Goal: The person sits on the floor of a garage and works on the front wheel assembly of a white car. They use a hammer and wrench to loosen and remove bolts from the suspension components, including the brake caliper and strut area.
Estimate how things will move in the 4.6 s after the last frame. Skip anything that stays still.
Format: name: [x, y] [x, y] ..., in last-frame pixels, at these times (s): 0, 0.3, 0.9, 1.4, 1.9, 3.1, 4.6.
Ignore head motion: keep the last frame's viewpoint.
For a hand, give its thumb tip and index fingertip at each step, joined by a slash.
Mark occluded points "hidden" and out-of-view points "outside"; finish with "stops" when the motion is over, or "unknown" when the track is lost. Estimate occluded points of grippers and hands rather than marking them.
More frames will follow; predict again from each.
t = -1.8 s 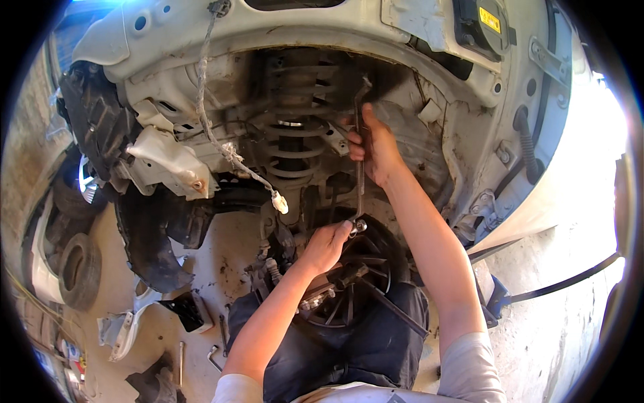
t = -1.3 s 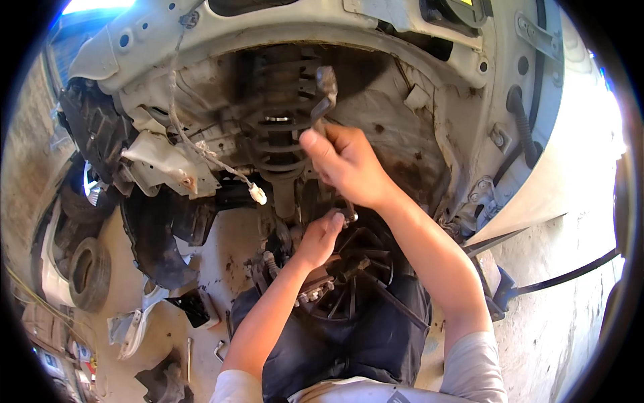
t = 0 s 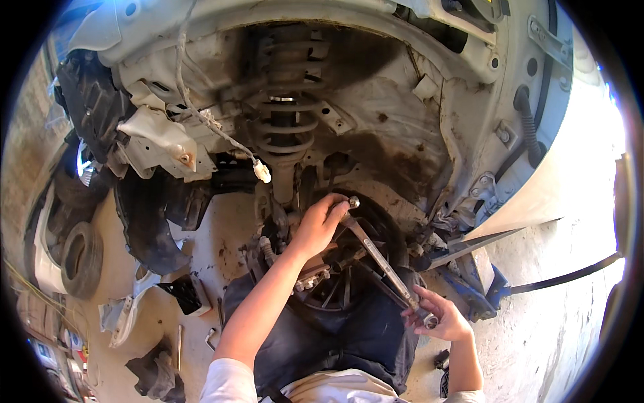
long double-ended ring wrench: [385, 266] [406, 261] [383, 259] [376, 265] [399, 278] [392, 145] [370, 117]
left hand: [346, 206]/[346, 203] [345, 203]/[345, 202] [347, 207]/[347, 199] [352, 210]/[350, 200] [350, 208]/[356, 193] [354, 215]/[349, 215] [365, 209]/[352, 207]
right hand: [416, 331]/[416, 287] [443, 304]/[447, 289] [419, 308]/[425, 286] [372, 308]/[373, 307] [391, 311]/[401, 292] [412, 51]/[406, 93] [351, 49]/[342, 77]

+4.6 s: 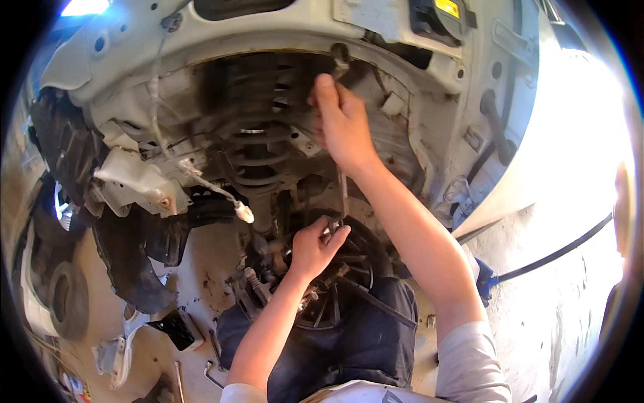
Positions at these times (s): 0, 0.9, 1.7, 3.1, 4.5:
offset ring wrench: [328, 231] [319, 229] [316, 238] [325, 237] [331, 244]
hammer with long dark handle: [370, 297] [370, 297] [370, 297] [386, 195] [373, 199]
rusty brake disc and caliper assembly: [277, 287] [289, 286] [268, 287] [262, 290] [262, 290]
left hand: [344, 230]/[331, 229] [345, 230]/[334, 237] [349, 227]/[342, 226] [341, 235]/[338, 234] [345, 244]/[339, 248]
right hand: [319, 78]/[310, 105] [333, 246]/[341, 245] [355, 297]/[359, 286] [379, 160]/[394, 167] [396, 158]/[399, 137]

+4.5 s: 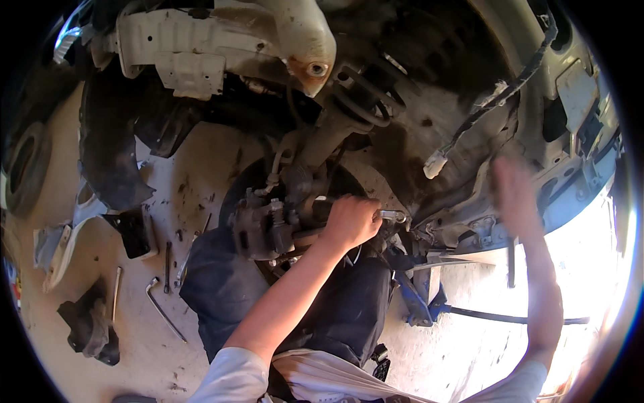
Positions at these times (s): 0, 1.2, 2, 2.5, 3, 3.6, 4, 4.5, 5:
offset ring wrench: [362, 209] [357, 217] [366, 228] [351, 226] stops
hammer with long dark handle: [509, 217] [447, 211] [461, 275] [424, 262] [440, 244] [447, 267] [420, 289] [366, 298] [354, 294]
left hand: [376, 216]/[369, 217] [368, 227]/[362, 226] [375, 238]/[370, 235] [361, 238]/[357, 234] [356, 239]/[352, 235] [354, 240]/[350, 236] [351, 241]/[355, 229] [161, 269]/[155, 259] [173, 321]/[165, 324]
right hand: [489, 179]/[495, 163] [453, 215]/[454, 214] [450, 251]/[454, 251] [434, 255]/[437, 253] [436, 245]/[440, 240] [434, 259]/[435, 254] [413, 280]/[410, 290] [356, 288]/[361, 285] [340, 272]/[346, 270]

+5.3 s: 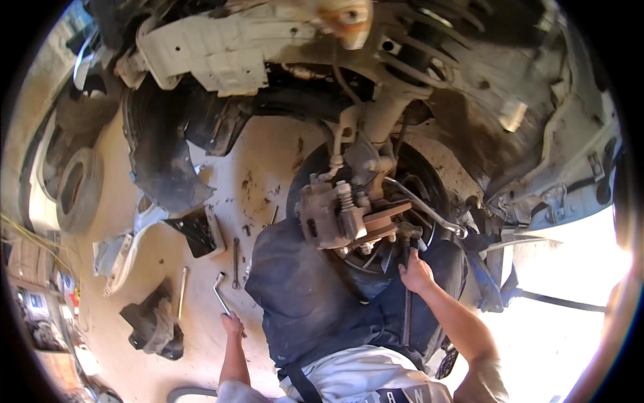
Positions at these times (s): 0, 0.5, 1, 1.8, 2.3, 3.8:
hammer with long dark handle: [409, 277] [398, 276] [397, 274] [397, 275] [397, 274] [396, 281]
L-shaped chrome socket wrench: [224, 304] [246, 260] [429, 235] [437, 136] [383, 116] [382, 138]
left hand: [232, 311]/[231, 314] [227, 286]/[219, 244] [352, 217]/[368, 192] [385, 89]/[375, 105] [375, 78]/[360, 102] [346, 80]/[337, 118]
right hand: [401, 266]/[414, 249] [393, 268]/[407, 250] [390, 267]/[404, 248] [390, 261]/[405, 244] stops

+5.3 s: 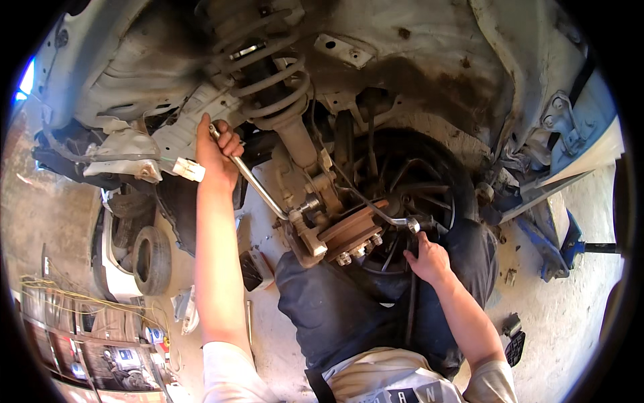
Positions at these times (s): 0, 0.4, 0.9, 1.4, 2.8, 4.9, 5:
offset ring wrench: [377, 211] [377, 211] [377, 211] [377, 211] [377, 211] [355, 160] [354, 158]
hammer with long dark handle: [414, 277] [412, 275] [412, 275] [419, 271] [515, 191] [418, 272] [418, 272]
left hand: [204, 116]/[220, 130] [203, 121]/[222, 137] [212, 116]/[226, 130] [233, 140]/[252, 158] [254, 139]/[261, 150] [245, 147]/[244, 157] [245, 147]/[244, 156]
right hand: [408, 250]/[422, 234] [426, 211]/[420, 209] [411, 200]/[405, 181] [409, 259]/[427, 241] [509, 155]/[510, 197] [361, 134]/[361, 153] [357, 130]/[359, 151]

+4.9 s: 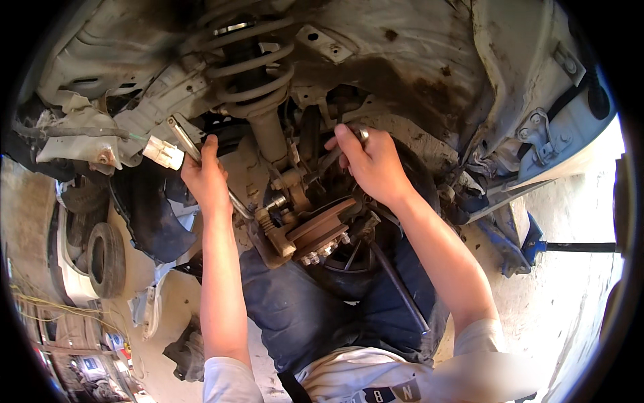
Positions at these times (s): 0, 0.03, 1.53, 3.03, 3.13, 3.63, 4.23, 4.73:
offset ring wrench: [333, 156] [331, 154] [322, 145] [309, 139] [311, 138] [313, 123] [316, 138] [323, 138]
left hand: [212, 136]/[210, 147] [212, 136]/[210, 146] [218, 133]/[222, 146] [216, 178]/[215, 176] [218, 180]/[218, 177] [336, 90]/[310, 81] [344, 96]/[325, 81] [354, 116]/[336, 92]
right hand: [340, 130]/[336, 149] [337, 125]/[334, 147] [329, 77]/[328, 102] [307, 74]/[314, 99] [309, 73]/[315, 98] [315, 71]/[294, 83] [308, 77]/[294, 88] [316, 89]/[304, 99]

